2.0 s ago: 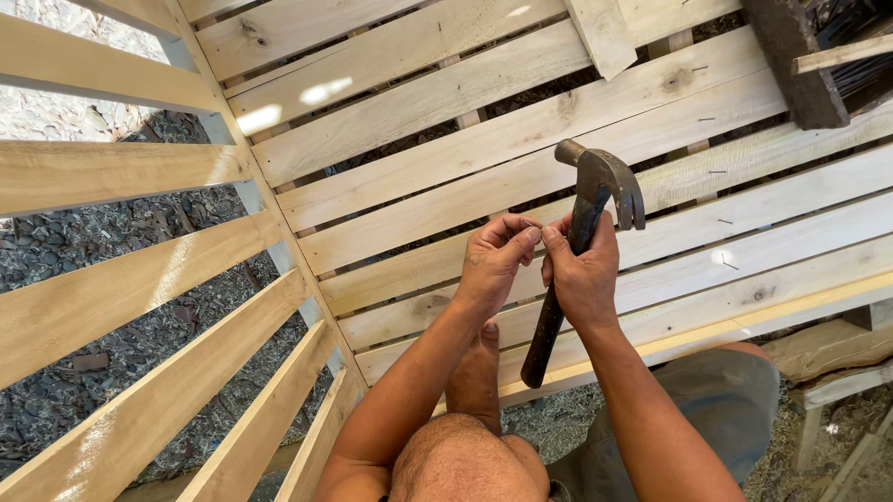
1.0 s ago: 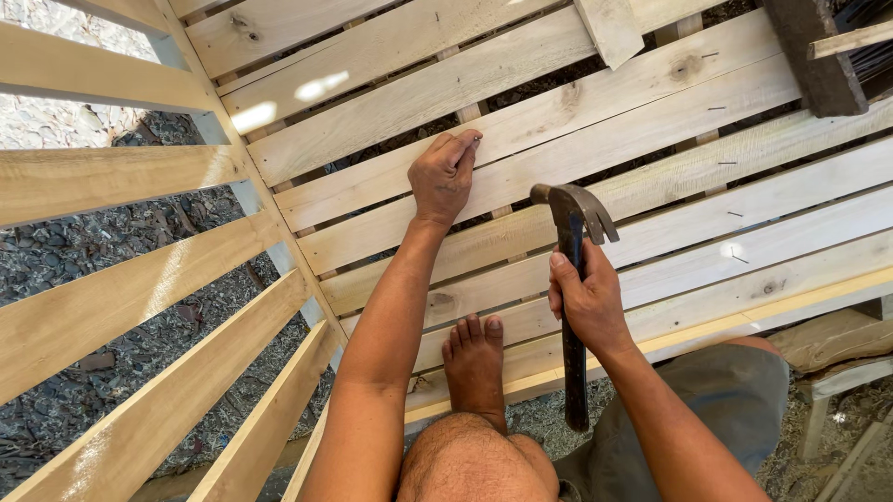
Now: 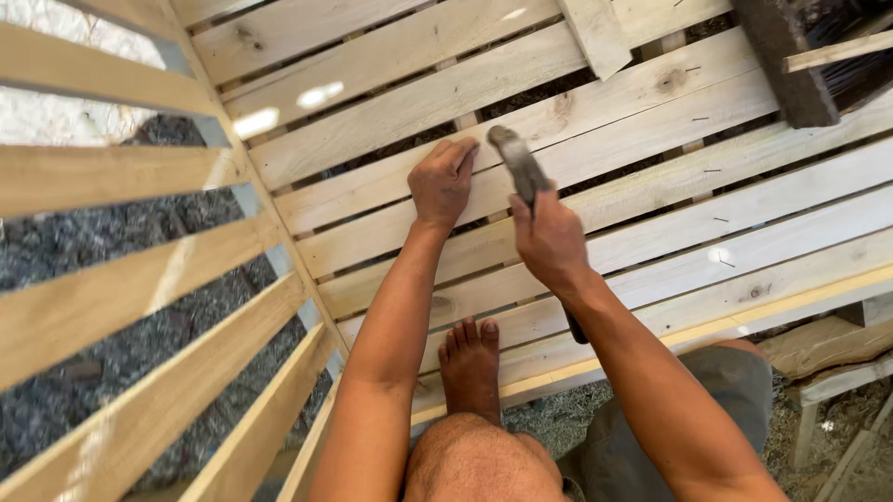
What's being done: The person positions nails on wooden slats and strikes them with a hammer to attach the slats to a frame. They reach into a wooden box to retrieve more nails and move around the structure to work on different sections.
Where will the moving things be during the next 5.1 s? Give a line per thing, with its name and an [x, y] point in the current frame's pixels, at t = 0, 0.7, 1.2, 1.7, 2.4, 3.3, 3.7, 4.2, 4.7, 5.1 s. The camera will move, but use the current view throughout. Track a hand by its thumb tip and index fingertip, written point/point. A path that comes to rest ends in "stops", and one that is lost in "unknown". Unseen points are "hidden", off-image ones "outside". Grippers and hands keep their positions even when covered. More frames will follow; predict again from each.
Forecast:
claw hammer: [537, 206] [690, 331] [719, 377] [753, 405] [660, 337] [602, 254] [565, 223] [547, 219] [607, 284] [592, 305]
small steel nail: hidden hidden hidden [695, 422] [537, 261] [511, 205] [499, 181] [494, 180] hidden hidden
small steel nail: hidden hidden hidden hidden hidden hidden hidden hidden [536, 286] [555, 310]
left hand: [477, 144]/[477, 139] [652, 333]/[642, 279] [687, 391]/[652, 329] [693, 439]/[696, 406] [541, 255]/[539, 256] [498, 179]/[501, 189] [498, 183]/[499, 176] [494, 185]/[498, 179] [525, 280]/[522, 254] [548, 296]/[547, 273]
right hand: [514, 193]/[528, 188] [649, 331]/[656, 317] [685, 388]/[692, 370] [715, 412]/[724, 395] [636, 322]/[641, 318] [587, 263]/[587, 254] [550, 240]/[558, 213] [537, 226]/[545, 200] [576, 297]/[594, 278] [561, 315]/[580, 296]

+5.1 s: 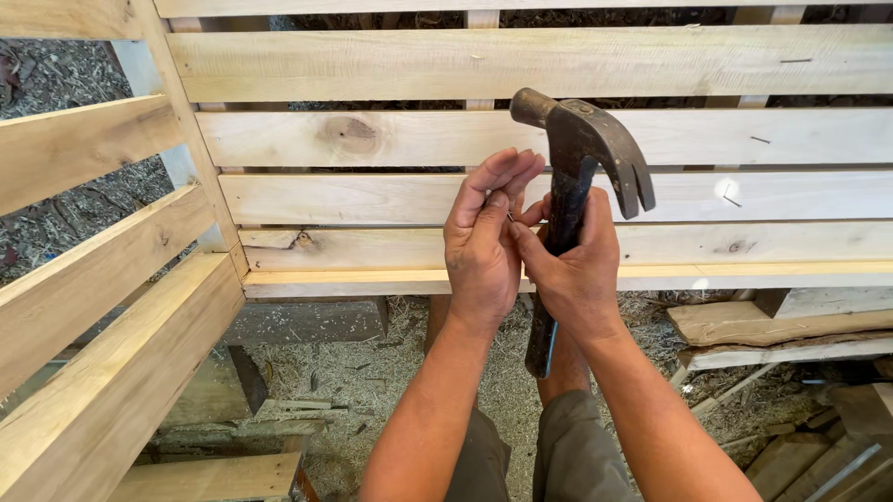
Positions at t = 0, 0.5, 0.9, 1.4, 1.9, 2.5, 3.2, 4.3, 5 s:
claw hammer: [564, 223] [572, 230] [593, 225] [598, 215] [594, 165] [569, 158] [563, 270] [548, 281] [577, 264]
small steel nail: [511, 218] [513, 235] [463, 179] [477, 69] [482, 59] [472, 39] [472, 80] stops
small steel nail: hidden hidden hidden hidden hidden hidden [480, 248] [507, 269] [478, 142]
left hand: [503, 195]/[513, 158] [512, 240]/[514, 222] [488, 165]/[493, 164] [477, 72]/[481, 63] [480, 67]/[481, 55] [473, 65]/[473, 53] [472, 225]/[482, 198] [499, 276]/[502, 272] [481, 146]/[482, 139]
right hand: [515, 228]/[552, 205] [530, 223]/[558, 212] [557, 214]/[580, 211] [568, 210]/[585, 201] [568, 180]/[578, 179] [531, 170]/[539, 157] [518, 268]/[554, 243] [511, 273]/[535, 264] [548, 257]/[565, 250]

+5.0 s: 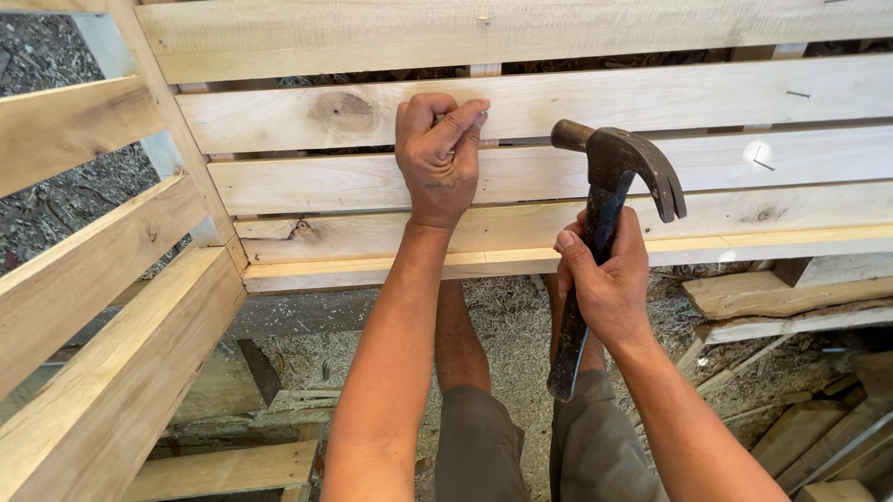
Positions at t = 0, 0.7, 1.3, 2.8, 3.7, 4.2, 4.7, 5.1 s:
claw hammer: [596, 240] [570, 215] [541, 197] [626, 290] [608, 329] [574, 308] [579, 290] [531, 270]
small steel nail: [484, 110] [489, 114] [485, 134] hidden hidden [486, 73] stops
small steel nail: hidden hidden hidden hidden [491, 187] [488, 183] [480, 169] [480, 182]
left hand: [487, 114]/[489, 106] [478, 121]/[486, 108] [482, 125]/[487, 110] [454, 261]/[447, 240] [486, 185]/[490, 177] [483, 180]/[485, 172] [483, 179]/[486, 170] [480, 175]/[482, 164]
right hand: [563, 234]/[582, 225] [544, 232]/[551, 206] [539, 209]/[549, 188] [617, 289]/[623, 271] [592, 324]/[592, 308] [546, 316]/[548, 306] [555, 312]/[554, 302] [527, 278]/[539, 252]

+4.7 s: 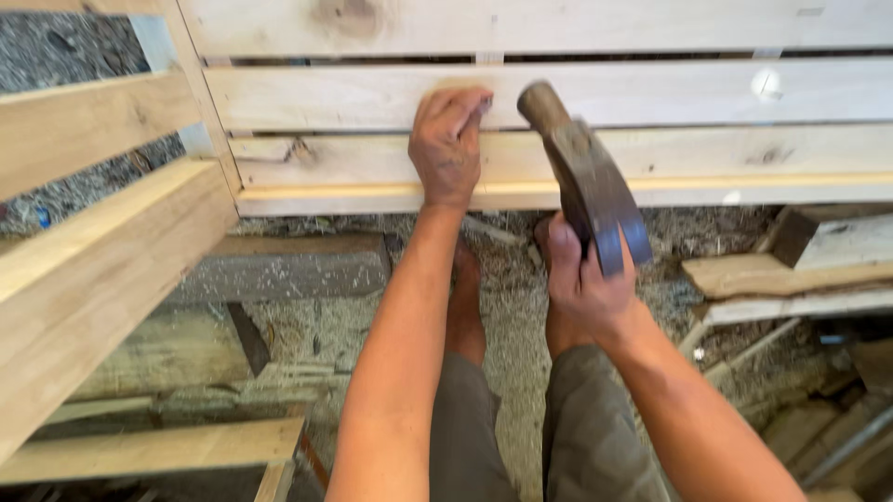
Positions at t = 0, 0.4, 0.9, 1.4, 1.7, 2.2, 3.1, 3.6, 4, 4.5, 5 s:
claw hammer: [589, 202] [539, 201] [619, 270] [716, 447] outside [743, 467] [846, 425] [805, 429] [794, 434] [807, 439] [798, 453]
small steel nail: [488, 98] [489, 113] hidden hidden hidden hidden hidden [799, 27] stops
left hand: [491, 111]/[495, 99] [488, 109]/[491, 94] [480, 102]/[484, 94] [595, 228]/[592, 227] [818, 295]/[800, 287] outside outside outside unknown
right hand: [563, 228]/[563, 217] [535, 210]/[547, 181] [603, 281]/[625, 254] [702, 392]/[710, 395] [713, 466]/[712, 474] [739, 443]/[730, 463] [826, 397]/[826, 416] [791, 406]/[789, 424] [785, 413]/[778, 425] [799, 425]/[794, 436] [788, 441]/[787, 454]

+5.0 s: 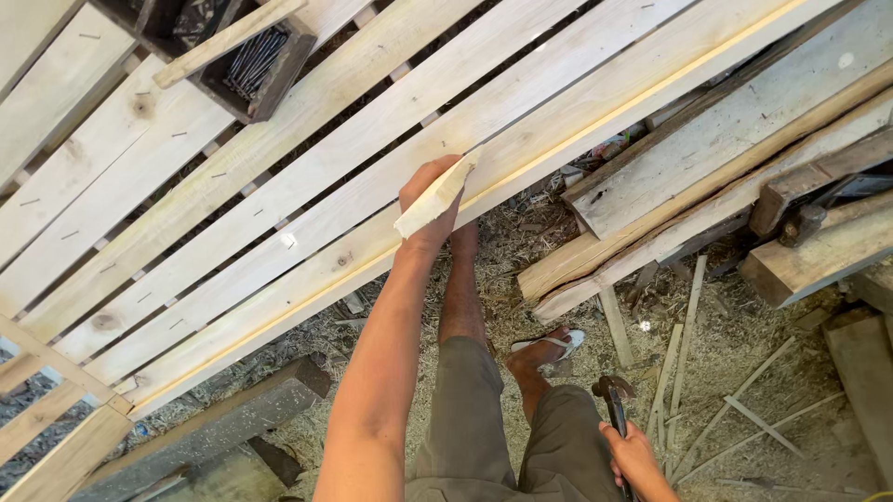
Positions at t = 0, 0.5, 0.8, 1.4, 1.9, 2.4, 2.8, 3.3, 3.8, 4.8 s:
claw hammer: [621, 432] [600, 420] [602, 359] [547, 305] [497, 287] [575, 316] [613, 358] [575, 363] [569, 361] [589, 437]
pale tapered wood offcut: [435, 197] [473, 177] [475, 177] [472, 160] [457, 160] [407, 171] stops
left hand: [463, 176]/[459, 163] [470, 180]/[467, 156] [471, 180]/[465, 155] [458, 172]/[465, 153] [464, 185]/[455, 157] [433, 220]/[426, 197] [419, 284]/[417, 276] [430, 242]/[425, 249] [427, 275]/[420, 268] [403, 273]/[386, 258]
right hand: [602, 425]/[612, 436] [583, 412]/[593, 424] [572, 381]/[570, 368] [522, 308]/[530, 284] [501, 300]/[506, 270] [545, 325]/[549, 326] [597, 360]/[612, 368] [556, 357]/[575, 363] [557, 323]/[561, 335] [576, 401]/[578, 413]

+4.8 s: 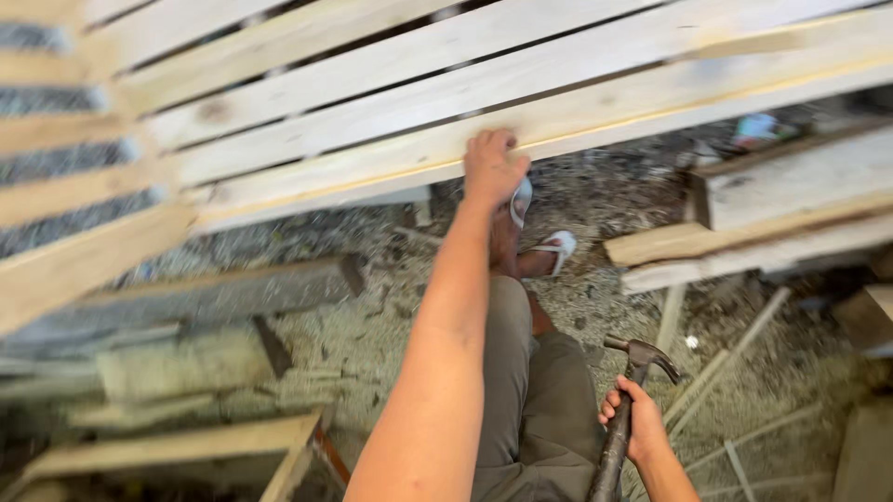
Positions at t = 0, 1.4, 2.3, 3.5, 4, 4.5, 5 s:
claw hammer: [622, 418] [447, 208] [456, 216] [453, 207] [457, 217] [473, 279] [468, 296]
left hand: [518, 170]/[508, 146] [427, 156]/[435, 121] [381, 162]/[382, 155] [373, 179]/[376, 167] [303, 193]/[299, 181] [413, 152]/[408, 153] [404, 147]/[400, 154]
right hand: [620, 379]/[618, 391] [467, 175]/[464, 175] [483, 178]/[472, 180] [472, 180]/[467, 182] [472, 190]/[469, 192] [467, 259]/[465, 268] [480, 268]/[471, 276]

